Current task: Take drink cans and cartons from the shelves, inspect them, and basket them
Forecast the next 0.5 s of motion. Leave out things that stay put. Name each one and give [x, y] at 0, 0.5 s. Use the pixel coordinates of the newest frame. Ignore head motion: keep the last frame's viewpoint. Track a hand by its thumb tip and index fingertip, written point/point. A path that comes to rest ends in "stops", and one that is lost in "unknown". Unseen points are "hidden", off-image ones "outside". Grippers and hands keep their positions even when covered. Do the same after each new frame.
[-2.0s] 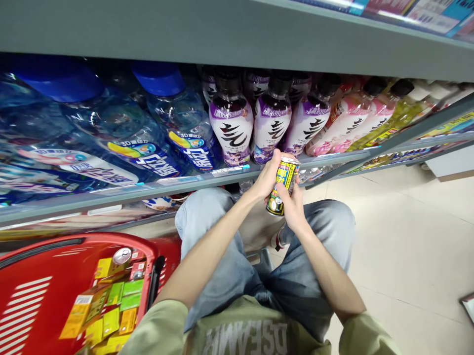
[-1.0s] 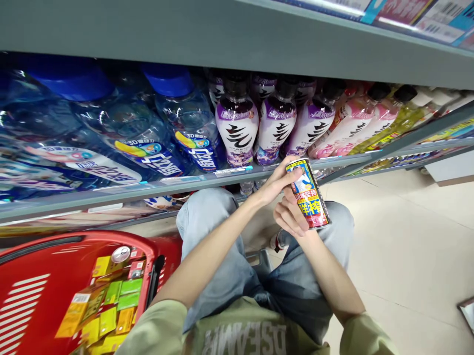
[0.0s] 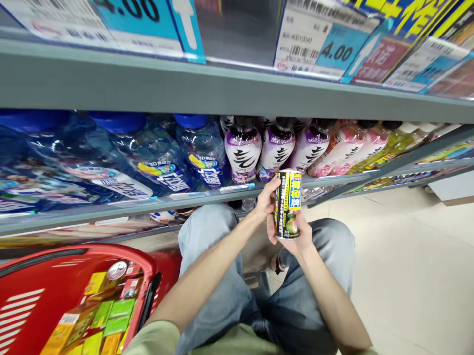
right hand: [298, 212]/[273, 208] [273, 214]/[277, 209]

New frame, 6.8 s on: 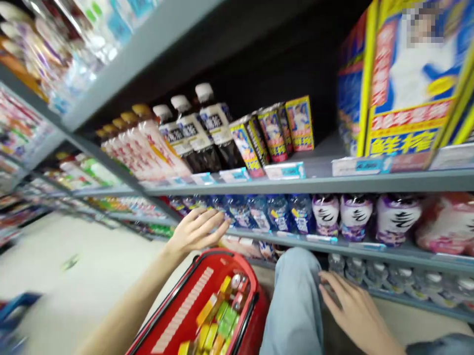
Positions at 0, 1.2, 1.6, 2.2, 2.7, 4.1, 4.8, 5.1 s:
yellow and black coconut drink can: [235, 285] hidden hidden [223, 274] [271, 257] [348, 263] [352, 260] [346, 267]
right hand: [326, 287]/[318, 277] [309, 304]/[301, 276] [308, 302]/[301, 275] [308, 299]/[298, 272] [304, 304]/[311, 257] [323, 273]/[328, 270] [327, 270]/[336, 271] [341, 268]/[329, 273]

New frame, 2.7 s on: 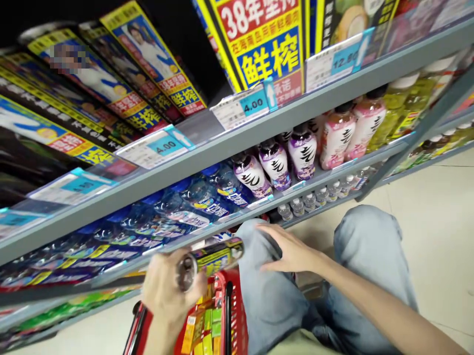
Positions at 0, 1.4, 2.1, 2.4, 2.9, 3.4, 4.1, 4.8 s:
yellow and black coconut drink can: [211, 260] [287, 213] [289, 209] [286, 217] stops
left hand: [202, 264]/[194, 252] [270, 192]/[285, 187] [286, 195]/[289, 186] [272, 194]/[286, 188] stops
right hand: [263, 272]/[256, 229] [269, 236]/[274, 230] [273, 230]/[280, 226] [280, 223]/[275, 232] [294, 209]/[275, 217] [294, 209]/[275, 215] stops

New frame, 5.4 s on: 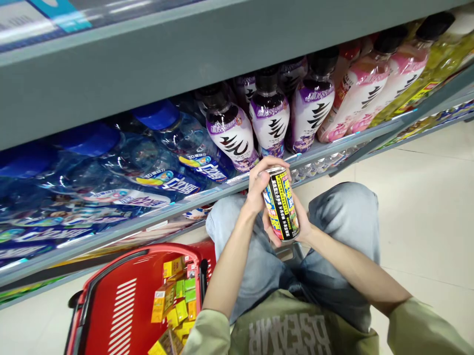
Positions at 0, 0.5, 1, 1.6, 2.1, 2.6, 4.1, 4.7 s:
yellow and black coconut drink can: [281, 204] [281, 206] [280, 205] [276, 205] [274, 195] [272, 200] [272, 207] [269, 204]
left hand: [263, 172]/[288, 169] [258, 174]/[288, 171] [258, 173]/[285, 171] [259, 169]/[282, 168] [260, 162]/[283, 167] [250, 161]/[276, 166] [254, 159]/[274, 162] [249, 159]/[270, 161]
right hand: [287, 185]/[268, 226] [284, 186]/[272, 234] [282, 186]/[271, 229] [287, 186]/[260, 215] [292, 188]/[264, 203] [286, 188]/[257, 210] [282, 192]/[258, 217] [281, 193]/[262, 208]

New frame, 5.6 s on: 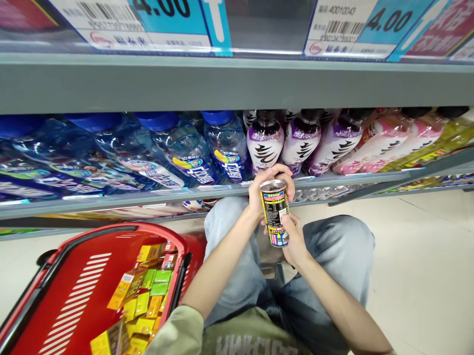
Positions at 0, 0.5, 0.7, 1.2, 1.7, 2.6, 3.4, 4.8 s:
yellow and black coconut drink can: [276, 213] [278, 210] [278, 210] [280, 211] [280, 211] [285, 208] [276, 220] [279, 221]
left hand: [272, 168]/[290, 176] [273, 168]/[290, 177] [273, 168]/[291, 176] [276, 168]/[291, 177] [277, 168]/[291, 178] [283, 169]/[298, 183] [270, 167]/[288, 189] [268, 182]/[291, 194]
right hand: [281, 215]/[272, 218] [284, 212]/[283, 210] [284, 212]/[284, 213] [287, 211]/[284, 212] [286, 211]/[286, 213] [296, 207]/[290, 207] [278, 210]/[267, 230] [285, 211]/[273, 215]

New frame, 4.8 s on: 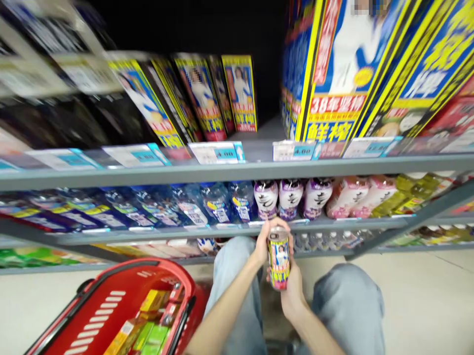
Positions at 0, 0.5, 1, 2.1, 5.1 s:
yellow and black coconut drink can: [279, 258] [256, 273] [226, 272] [195, 110] hidden
left hand: [268, 221]/[287, 233] [260, 281]/[254, 245] [227, 297]/[223, 235] [216, 107]/[213, 58] [187, 319]/[181, 319]

